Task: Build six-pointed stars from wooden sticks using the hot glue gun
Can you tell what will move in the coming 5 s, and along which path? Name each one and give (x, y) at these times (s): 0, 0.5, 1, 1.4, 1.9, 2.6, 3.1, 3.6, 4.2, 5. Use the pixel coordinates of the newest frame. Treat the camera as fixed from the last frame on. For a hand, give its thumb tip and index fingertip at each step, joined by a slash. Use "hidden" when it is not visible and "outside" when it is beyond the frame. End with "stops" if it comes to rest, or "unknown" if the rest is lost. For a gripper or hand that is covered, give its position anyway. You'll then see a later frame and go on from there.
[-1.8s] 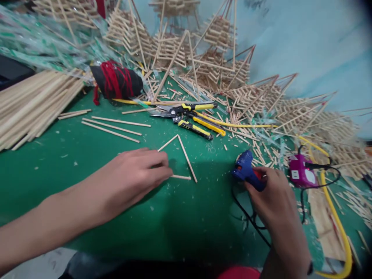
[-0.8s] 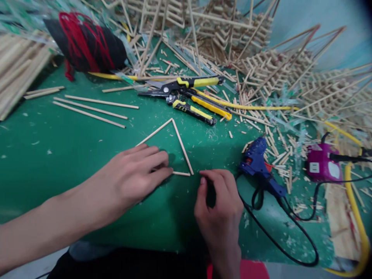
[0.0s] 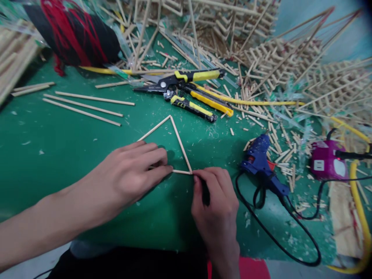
thin wooden stick: (95, 98) (95, 98) (95, 98) (95, 98) (95, 98) (95, 98) (95, 98) (95, 98) (95, 98) (114, 101)
left hand: (168, 172)/(172, 174) (160, 171)/(170, 171) (101, 161)/(115, 157) (108, 165)/(116, 162) (107, 161)/(117, 158) (137, 161)/(141, 139) (140, 161)/(142, 140) (149, 160)/(158, 135) (154, 163)/(161, 134) (108, 102)/(114, 105)
right hand: (201, 177)/(191, 175) (213, 181)/(202, 170) (147, 170)/(139, 166) (142, 166)/(136, 166) (143, 166)/(139, 156) (177, 169)/(180, 149) (176, 168)/(178, 148) (171, 168)/(178, 144) (169, 167)/(177, 142) (200, 176)/(189, 170)

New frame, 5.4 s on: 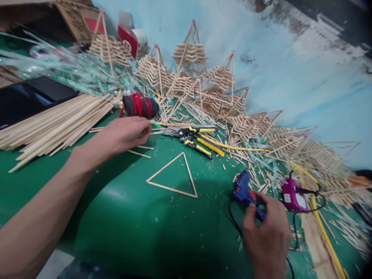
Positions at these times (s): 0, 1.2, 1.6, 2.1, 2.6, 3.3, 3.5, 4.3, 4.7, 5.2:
blue hot glue gun: (245, 192) (245, 192) (245, 191) (255, 178) (272, 155) (190, 195) (188, 196) (188, 196) (199, 191) (213, 186)
thin wooden stick: (145, 133) (152, 143) (150, 144) (146, 142) (142, 138) (141, 138) (141, 137) (139, 137) (135, 138) (146, 141)
left hand: (145, 136)/(146, 137) (157, 141)/(154, 134) (156, 140)/(154, 133) (153, 138)/(151, 132) (151, 135)/(148, 130) (151, 134)/(148, 130) (150, 134)/(147, 129) (148, 133)/(147, 128) (147, 131)/(147, 127) (151, 140)/(158, 132)
right hand: (252, 203)/(253, 192) (257, 214)/(265, 224) (250, 204)/(248, 197) unknown

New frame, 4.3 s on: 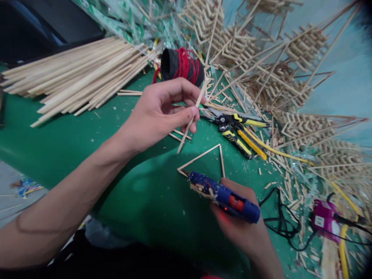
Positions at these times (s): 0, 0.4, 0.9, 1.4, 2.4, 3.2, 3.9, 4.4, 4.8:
blue hot glue gun: (224, 198) (239, 196) (257, 195) (279, 186) (283, 205) (288, 201) stops
thin wooden stick: (192, 116) (187, 116) (192, 123) (186, 121) (199, 130) (224, 154) (222, 156) stops
thin wooden stick: (177, 132) (177, 132) (177, 132) (177, 132) (177, 132) (170, 123) (200, 172) (201, 172) (204, 174)
left hand: (200, 111)/(203, 105) (203, 109)/(203, 103) (198, 122)/(208, 112) (191, 122)/(200, 124) (201, 133)/(211, 139) (175, 118)/(170, 126) (206, 161)/(201, 165) (203, 168)/(201, 168) (206, 168)/(205, 164)
right hand: (214, 199)/(226, 211) (221, 193)/(233, 209) (233, 188)/(243, 206) (269, 188)/(280, 188) (290, 212)/(292, 198) (241, 163)/(235, 166) (238, 166)/(232, 168) (236, 163)/(229, 165) (236, 165)/(229, 164)

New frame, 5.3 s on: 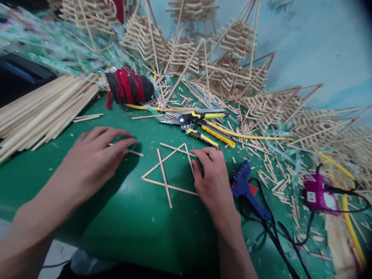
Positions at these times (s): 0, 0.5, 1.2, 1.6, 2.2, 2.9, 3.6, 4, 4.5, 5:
thin wooden stick: (185, 152) (185, 152) (185, 152) (185, 152) (187, 143) (186, 157) (182, 166) (180, 164) stops
thin wooden stick: (116, 146) (116, 140) (200, 185) (190, 189) (189, 185) (189, 185) (187, 187) (187, 186) (192, 190) (189, 194)
left hand: (130, 153)/(139, 147) (122, 139)/(129, 134) (166, 143)/(179, 138) (163, 165)/(174, 149) (172, 138)/(174, 139) (168, 147)/(171, 152) (161, 175)/(168, 154) (176, 196)/(179, 166) (178, 189)/(179, 162) (175, 193)/(181, 157)
right hand: (197, 160)/(188, 154) (195, 156)/(185, 151) (201, 183)/(193, 180) (192, 186)/(185, 188) (210, 184)/(205, 177) (200, 188)/(205, 169) (196, 188)/(202, 168) (197, 194)/(188, 181) (196, 198)/(187, 191) (194, 197)/(193, 181)

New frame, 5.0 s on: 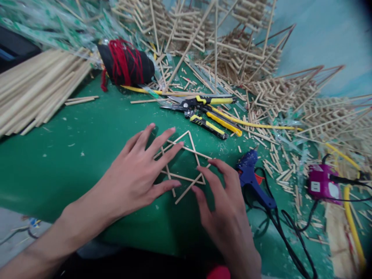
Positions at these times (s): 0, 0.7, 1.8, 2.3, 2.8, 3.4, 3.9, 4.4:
left hand: (179, 181)/(185, 145) (177, 204)/(182, 153) (178, 205)/(187, 155) (177, 205)/(185, 156) (178, 207)/(185, 156) (178, 205)/(188, 156) stops
right hand: (199, 186)/(198, 169) (208, 196)/(201, 176) (197, 185)/(200, 161) (199, 183)/(202, 160) (200, 165)/(200, 147) (208, 173)/(210, 152) (208, 176)/(210, 154) (205, 178)/(207, 156)

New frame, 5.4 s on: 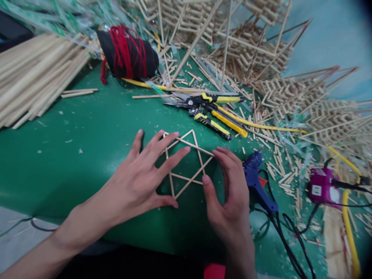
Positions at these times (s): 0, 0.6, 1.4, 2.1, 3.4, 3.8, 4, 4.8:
left hand: (177, 199)/(188, 148) (175, 199)/(186, 150) (171, 193)/(186, 151) (172, 193)/(187, 151) (170, 190)/(187, 154) stops
right hand: (208, 176)/(213, 153) (219, 161)/(215, 155) (216, 151)/(208, 148) (220, 157)/(213, 151) (216, 154)/(210, 152) (213, 151)/(212, 148) (216, 152)/(214, 149) (217, 159)/(212, 152)

